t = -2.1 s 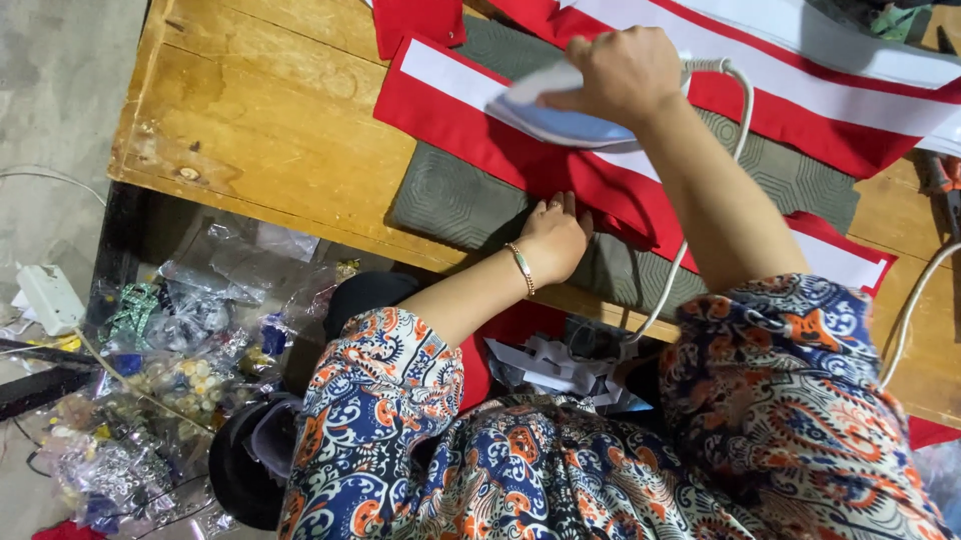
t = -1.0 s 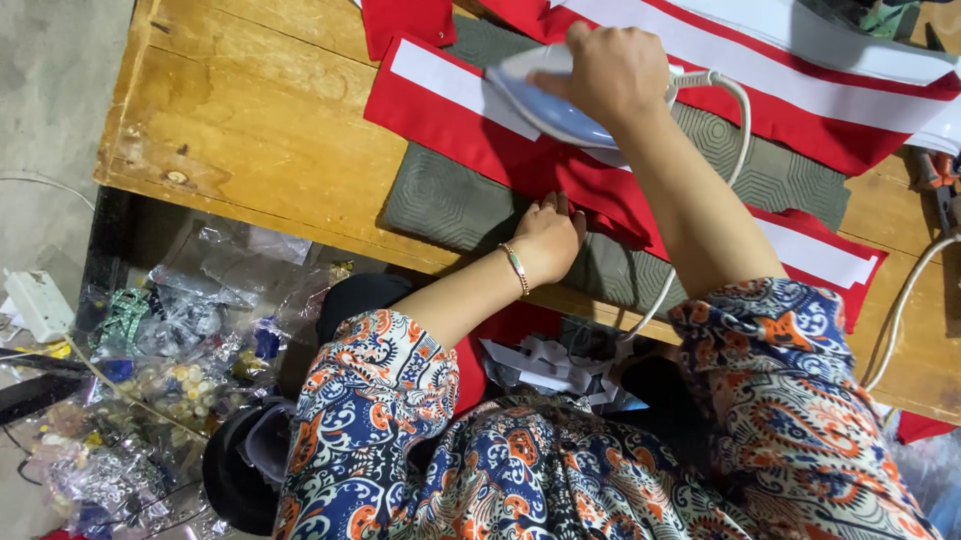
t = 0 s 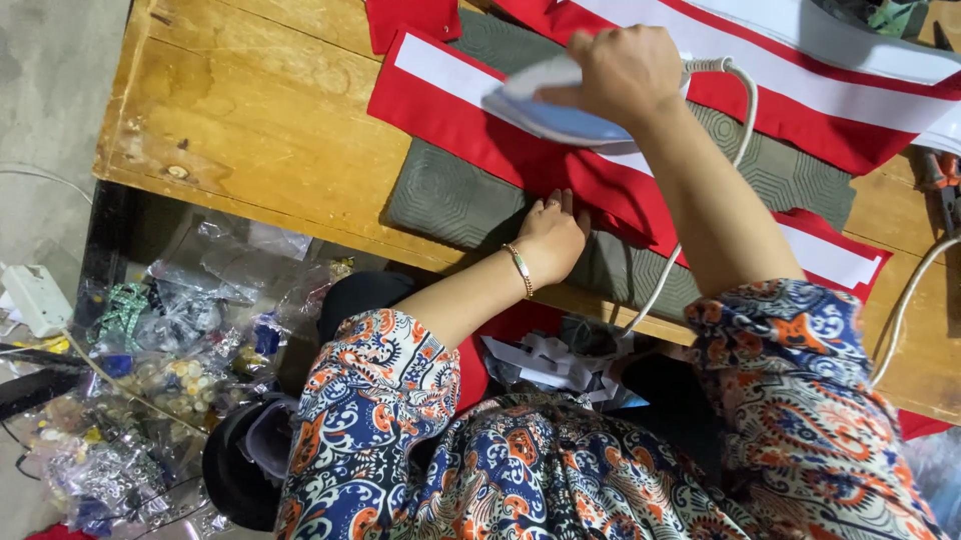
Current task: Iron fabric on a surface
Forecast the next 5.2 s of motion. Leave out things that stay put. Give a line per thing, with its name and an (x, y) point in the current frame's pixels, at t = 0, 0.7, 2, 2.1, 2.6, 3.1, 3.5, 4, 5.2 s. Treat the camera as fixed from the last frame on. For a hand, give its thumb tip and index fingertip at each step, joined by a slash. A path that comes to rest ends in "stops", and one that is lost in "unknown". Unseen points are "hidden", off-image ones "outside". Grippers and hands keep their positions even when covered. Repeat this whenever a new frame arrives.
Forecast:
blue and white electric iron: (574, 105) (578, 101) (583, 102) (599, 95) (917, 141) outside outside (959, 285) outside
red fabric strip with white stripe: (613, 180) (613, 180) (613, 180) (613, 180) (623, 177) (638, 202) (622, 207) (685, 237) (724, 222)
left hand: (564, 248)/(582, 214) (560, 249)/(580, 213) (562, 246)/(577, 211) (566, 242)/(566, 213) (543, 153)/(526, 131) (481, 127)/(485, 94) (339, 102)/(352, 70) (531, 161)/(524, 111) outside
right hand: (537, 98)/(592, 58) (532, 76)/(593, 55) (526, 80)/(588, 53) (543, 73)/(600, 43) (912, 138)/outside outside (930, 294)/outside (905, 314)/(952, 331) (752, 262)/(739, 269)

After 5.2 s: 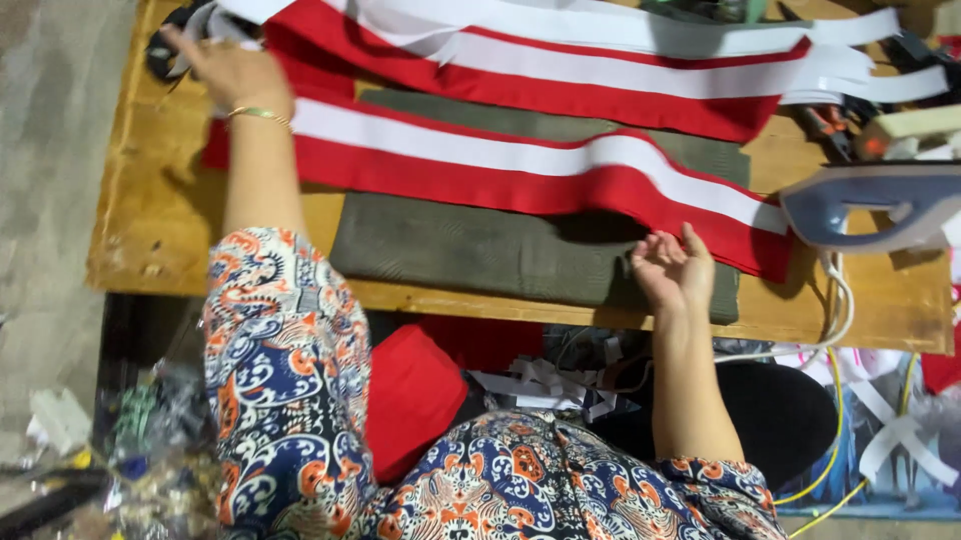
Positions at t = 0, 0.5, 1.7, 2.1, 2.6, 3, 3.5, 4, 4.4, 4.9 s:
blue and white electric iron: (874, 206) (874, 206) (874, 206) (874, 206) (874, 206) (874, 206) (874, 206) (874, 206) (874, 206) (854, 111)
red fabric strip with white stripe: (503, 168) (503, 168) (503, 168) (503, 168) (503, 168) (503, 168) (560, 174) (556, 179) (565, 171) (557, 171)
red fabric strip with white stripe: (533, 72) (527, 82) (463, 64) (469, 211) (449, 224) stops
looped white ribbon strip: (405, 23) (405, 23) (405, 23) (405, 23) (437, 51) (422, 50) (436, 69) stops
left hand: (259, 71)/(242, 72) (356, 52)/(348, 50) (234, 78)/(216, 64) (266, 144)/(207, 143) (473, 73)/(450, 67) (450, 97)/(417, 54) (523, 184)/(518, 154) (517, 164)/(519, 153) (503, 160)/(515, 169) (487, 176)/(477, 171)
right hand: (683, 227)/(673, 236) (656, 244)/(615, 250) (716, 66)/(702, 52) (622, 253)/(628, 257) (613, 286)/(587, 290) (634, 201)/(615, 218) (692, 188)/(672, 202) (700, 205)/(697, 210) (858, 239)/(888, 282) (892, 124)/(918, 120)

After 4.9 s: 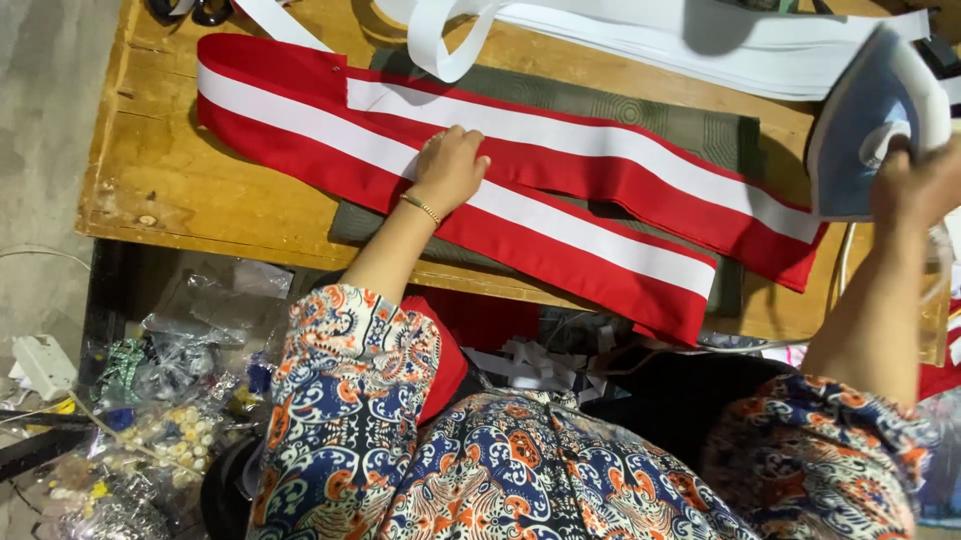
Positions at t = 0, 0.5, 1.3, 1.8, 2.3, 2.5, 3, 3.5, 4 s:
blue and white electric iron: (874, 123) (576, 115) (543, 115) (527, 124) (535, 125) (528, 107) (567, 142) (498, 138) (564, 145)
looped white ribbon strip: (446, 33) (446, 33) (446, 33) outside outside outside hidden hidden hidden
left hand: (486, 157)/(476, 150) (508, 187)/(493, 180) (442, 140)/(433, 119) (447, 22)/(368, 16) outside (418, 23)/outside (434, 164)/(419, 159) (431, 171)/(414, 177) (432, 174)/(417, 182)
right hand: (900, 138)/(925, 137) (566, 107)/(608, 82) (529, 112)/(577, 97) (512, 132)/(563, 119) (509, 155)/(554, 131) (494, 103)/(536, 91) (545, 141)/(587, 113) (468, 127)/(512, 105) (535, 138)/(581, 123)

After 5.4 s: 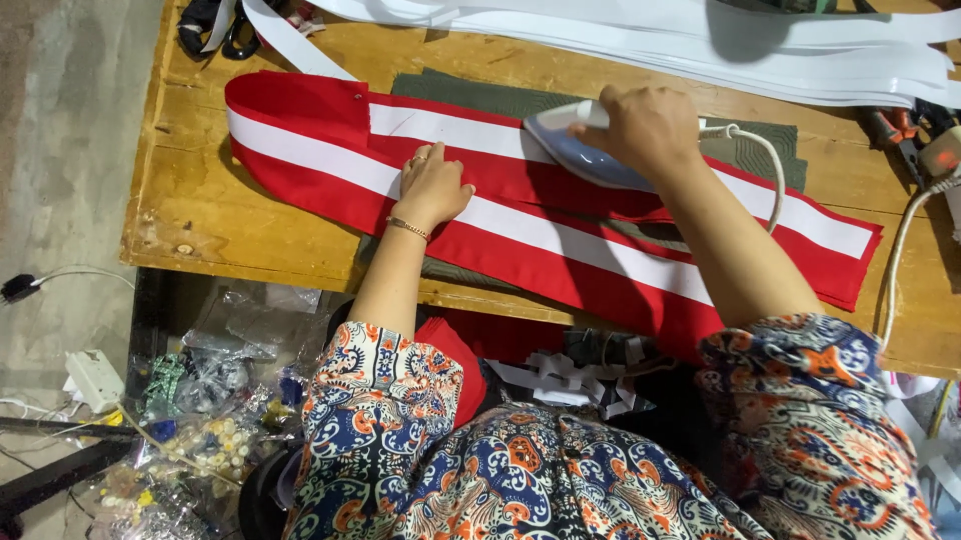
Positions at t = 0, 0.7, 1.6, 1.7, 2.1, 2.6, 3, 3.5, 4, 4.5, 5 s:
blue and white electric iron: (601, 144) (586, 144) (597, 144) (586, 158) (577, 144) (574, 151) (588, 140) (611, 116) (865, 99) (795, 140) (693, 205)
red fabric strip with white stripe: (601, 177) (601, 177) (601, 177) (601, 177) (601, 177) (601, 177) (601, 177) (601, 177) (601, 177) (601, 182) (575, 173)
left hand: (472, 186)/(458, 184) (476, 187)/(462, 179) (457, 187)/(465, 172) (465, 186)/(466, 173) (471, 186)/(465, 175) (460, 183)/(440, 144) (456, 175)/(436, 150) (474, 169)/(463, 154) (534, 209)/(530, 178) (519, 196)/(542, 180) (451, 161)/(458, 152)
right hand: (569, 131)/(621, 113) (553, 129)/(604, 113) (566, 128)/(615, 113) (554, 153)/(598, 127) (546, 134)/(600, 115) (548, 146)/(594, 120) (559, 125)/(608, 109) (584, 87)/(632, 75) (936, 74)/(941, 59) (820, 124)/(841, 136) (680, 199)/(719, 184)

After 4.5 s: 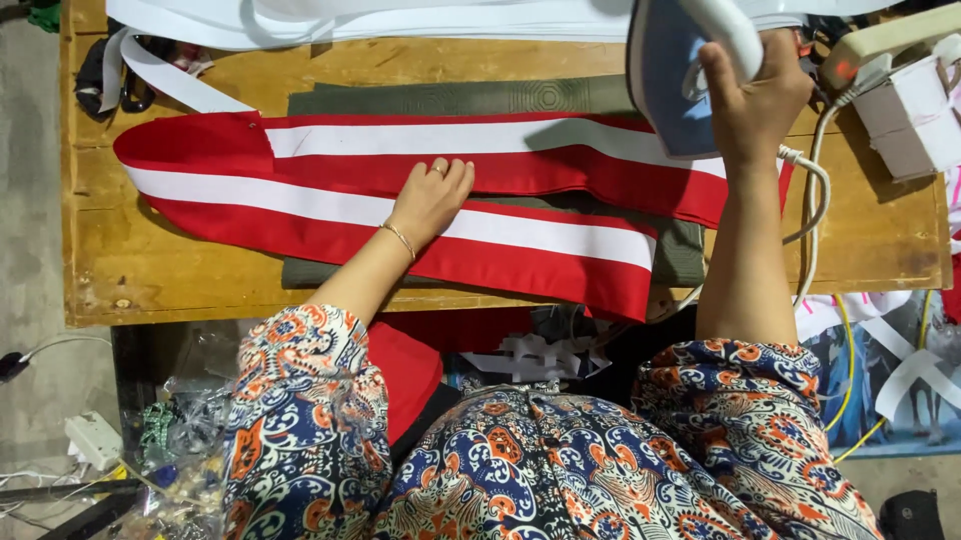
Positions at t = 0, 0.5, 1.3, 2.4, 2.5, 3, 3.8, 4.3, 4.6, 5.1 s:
blue and white electric iron: (691, 72) (614, 158) (585, 138) (654, 145) (646, 142) (521, 130) (664, 148) (535, 138) (655, 142) (509, 123)
red fabric strip with white stripe: (518, 153) (481, 149) (474, 141) (498, 144) stops
left hand: (451, 183)/(469, 163) (368, 162)/(371, 152) (416, 170)/(392, 109) (431, 175)/(423, 110) (432, 173)/(432, 116) (410, 156)/(414, 144) (409, 153)/(399, 100) (405, 149)/(393, 95) (403, 149)/(384, 94) (399, 154)/(383, 95)
right hand: (706, 50)/(737, 58) (600, 154)/(636, 131) (559, 110)/(607, 111) (632, 125)/(693, 121) (616, 122)/(681, 122) (487, 108)/(535, 102) (637, 124)/(697, 123) (494, 110)/(549, 122) (625, 108)/(685, 123) (472, 91)/(522, 104)

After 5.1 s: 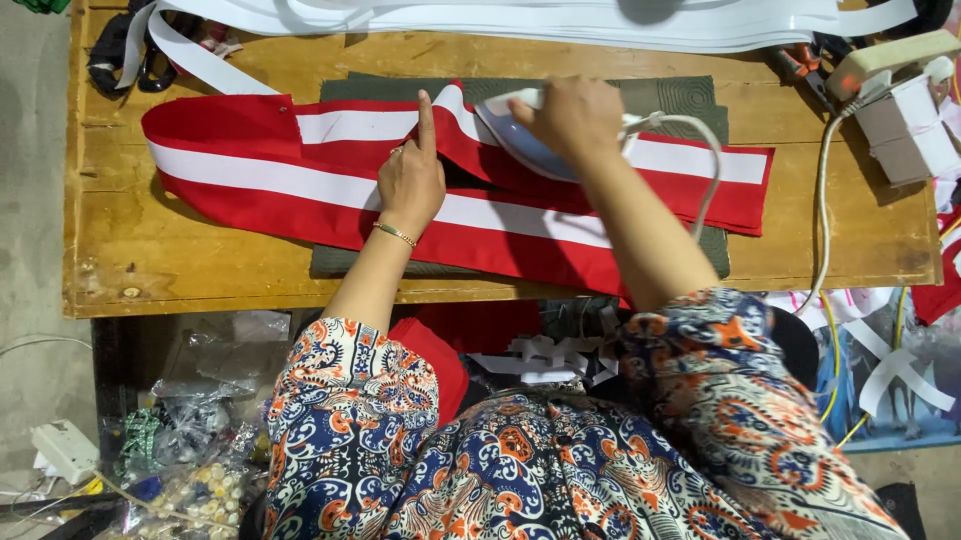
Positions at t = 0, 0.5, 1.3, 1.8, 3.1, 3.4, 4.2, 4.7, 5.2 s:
blue and white electric iron: (544, 132) (641, 144) (556, 141) (692, 149) (736, 76) (727, 69) (752, 50) (546, 152) (492, 148)
red fabric strip with white stripe: (526, 154) (526, 154) (526, 154) (542, 159) (535, 144) (530, 139) (581, 165) (534, 164) (534, 164)
left hand: (428, 159)/(421, 99) (419, 153)/(410, 94) (415, 157)/(400, 102) (421, 136)/(424, 101) (538, 209)/(516, 196) (534, 186)/(512, 147) (706, 195)/(714, 198) (432, 184)/(443, 186) (362, 164)/(337, 125)
right hand: (510, 99)/(556, 114) (615, 102)/(668, 127) (521, 120)/(569, 119) (665, 105)/(724, 130) (764, 49)/(787, 59) (756, 38)/(778, 42) outside (519, 152)/(555, 111) (462, 150)/(497, 113)

